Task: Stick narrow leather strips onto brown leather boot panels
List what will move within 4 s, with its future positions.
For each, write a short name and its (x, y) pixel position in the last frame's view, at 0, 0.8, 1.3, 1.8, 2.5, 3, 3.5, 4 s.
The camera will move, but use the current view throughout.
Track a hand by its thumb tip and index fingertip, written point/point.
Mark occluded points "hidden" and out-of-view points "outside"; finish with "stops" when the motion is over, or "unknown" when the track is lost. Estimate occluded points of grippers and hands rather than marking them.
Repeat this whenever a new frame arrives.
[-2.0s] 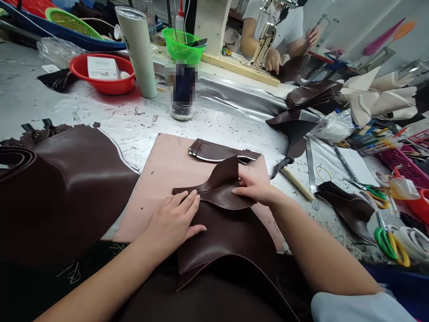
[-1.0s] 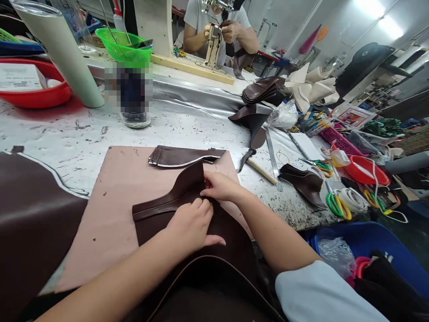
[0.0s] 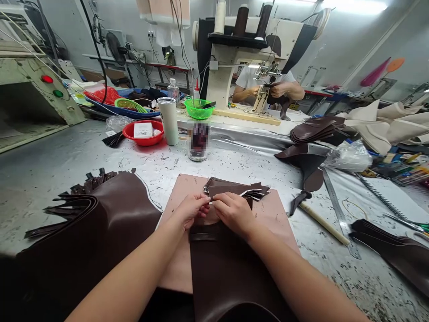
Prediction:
large brown leather boot panel: (228, 273) (228, 273) (228, 273) (228, 273) (228, 273) (228, 273) outside (244, 317)
curved brown leather piece: (211, 233) (211, 233) (211, 233) (211, 233) (204, 241) (209, 241) (247, 263) (236, 256)
narrow brown leather strip: (231, 191) (234, 192) (220, 194) (217, 200) (221, 212) (223, 215) (225, 221) (226, 219)
left hand: (215, 197)/(209, 203) (216, 203)/(207, 210) (198, 202)/(194, 207) (190, 209)/(185, 217) (186, 226)/(181, 234) (181, 256)/(192, 246) (207, 291)/(206, 282) (202, 286)/(208, 264)
right hand: (214, 205)/(213, 209) (215, 207)/(213, 211) (255, 181)/(258, 180) unknown

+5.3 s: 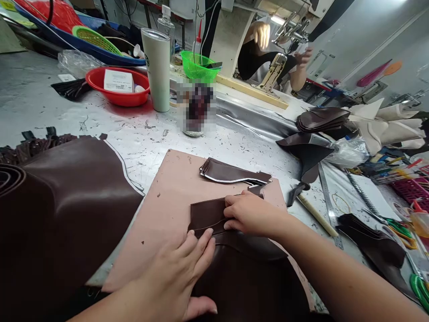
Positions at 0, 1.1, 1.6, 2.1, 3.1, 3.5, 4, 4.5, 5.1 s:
large brown leather boot panel: (251, 288) (257, 264) (245, 262) (247, 264) (307, 105) (290, 109) stops
curved brown leather piece: (248, 245) (249, 228) (252, 230) (251, 231) (315, 61) (287, 80) stops
narrow brown leather strip: (214, 213) (225, 199) (233, 194) (237, 192) (320, 37) (289, 68) stops
narrow brown leather strip: (233, 173) (233, 173) (233, 173) (233, 173) (233, 173) (237, 172) (242, 173) stops
left hand: (218, 308)/(215, 243) (233, 255)/(229, 235) (231, 218)/(243, 213) (229, 213)/(246, 211) (191, 216)/(196, 216) (201, 181)/(202, 183) (199, 165)/(200, 165) (208, 165)/(205, 167) (215, 180)/(209, 175)
right hand: (225, 225)/(231, 225) (253, 207)/(257, 210) (255, 202)/(257, 204) (254, 195)/(264, 197) (361, 33)/(360, 52) (208, 181)/(206, 175) (210, 175)/(208, 170) (211, 168)/(210, 174) (213, 183)/(209, 185)

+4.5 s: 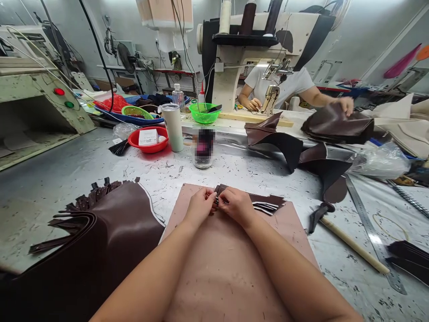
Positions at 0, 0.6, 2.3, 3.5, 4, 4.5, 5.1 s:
narrow brown leather strip: (255, 199) (250, 201) (246, 215) (260, 240) (245, 240) (244, 238) (249, 234)
curved brown leather piece: (412, 261) (412, 261) outside (258, 285) (250, 273) (268, 274) (272, 256)
left hand: (217, 196)/(215, 198) (223, 210)/(219, 206) (229, 214)/(220, 210) (216, 308)/(221, 271) (231, 319)/(225, 269) (238, 296)/(238, 267) (243, 263)/(254, 261)
right hand: (220, 198)/(220, 203) (221, 214)/(218, 216) outside/(413, 254) (226, 253)/(231, 261) (240, 259)/(248, 263) (252, 252)/(257, 257) (276, 245)/(281, 251)

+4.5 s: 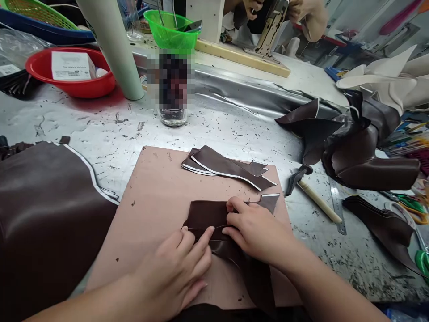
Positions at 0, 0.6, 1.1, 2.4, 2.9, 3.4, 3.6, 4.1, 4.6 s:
narrow brown leather strip: (218, 213) (223, 208) (227, 204) (216, 170) (227, 177) stops
curved brown leather piece: (245, 261) (249, 239) (256, 237) (233, 194) (244, 200) stops
large brown leather boot panel: (47, 210) (47, 210) hidden (24, 245) hidden (190, 243) (216, 299) (206, 320) outside
left hand: (207, 280)/(210, 247) (215, 243)/(228, 236) (232, 231)/(245, 225) (42, 189)/(46, 168) unknown
right hand: (226, 228)/(231, 231) (252, 217)/(257, 221) (275, 213)/(270, 218) (247, 169)/(242, 159) outside/(144, 244) outside/(249, 291) outside (169, 270)/(164, 271) (172, 263)/(169, 274)

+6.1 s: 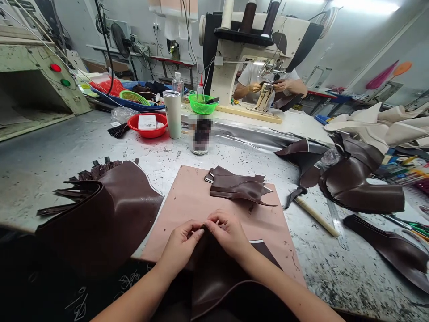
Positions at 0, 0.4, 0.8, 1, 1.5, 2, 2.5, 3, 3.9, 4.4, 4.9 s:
narrow brown leather strip: (236, 181) (236, 181) (236, 181) (234, 180) (225, 189) (222, 199) (223, 201) (227, 202) (231, 200) stops
curved brown leather piece: (246, 192) (246, 192) (246, 192) (229, 192) (227, 198) (227, 209) (230, 210) (234, 212) (243, 219) (245, 216) (242, 213)
large brown leather boot panel: (221, 273) (225, 261) (230, 261) (231, 262) (228, 262) (225, 270) (226, 268) (228, 270) (245, 267) (260, 266) (267, 269)
left hand: (204, 229)/(206, 231) (199, 228)/(201, 232) (200, 227)/(205, 230) (198, 234)/(205, 230) (195, 244)/(205, 235) (196, 246)/(205, 236) (197, 246)/(206, 237) (214, 239)/(218, 222) (231, 255)/(232, 226) (252, 271)/(251, 233) (268, 278)/(267, 234)
right hand: (208, 221)/(208, 227) (257, 261)/(252, 262) (273, 261)/(267, 270) (232, 200)/(226, 197) (227, 205)/(217, 199) (219, 221)/(211, 214) (226, 224)/(221, 228) (229, 227)/(227, 230) (253, 224)/(257, 224) (262, 229)/(267, 228) (265, 223)/(269, 219)

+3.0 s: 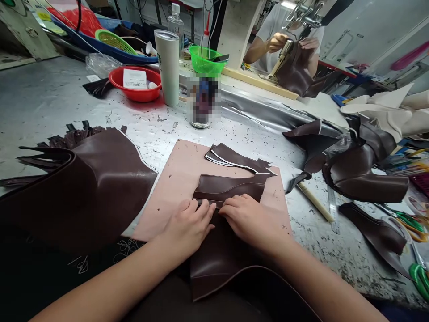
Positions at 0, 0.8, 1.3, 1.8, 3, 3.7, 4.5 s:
narrow brown leather strip: (228, 184) (228, 181) (228, 179) (226, 178) hidden (275, 83) (275, 83)
curved brown leather piece: (235, 195) (239, 202) (239, 198) (235, 195) hidden (274, 93) (274, 93)
large brown leather boot panel: (225, 253) (235, 248) (246, 246) (252, 248) hidden (280, 107) (280, 107)
narrow brown leather strip: (238, 159) (238, 159) (238, 159) (238, 159) (238, 159) (235, 159) (260, 189)
left hand: (211, 222)/(215, 204) (227, 237)/(231, 209) (248, 252)/(250, 216) (263, 258)/(265, 217) (190, 205)/(193, 196) (208, 171)/(205, 162) (232, 186)/(225, 179)
right hand: (228, 210)/(225, 213) (254, 208)/(257, 208) (262, 213)/(267, 212) (264, 207)/(270, 202) unknown

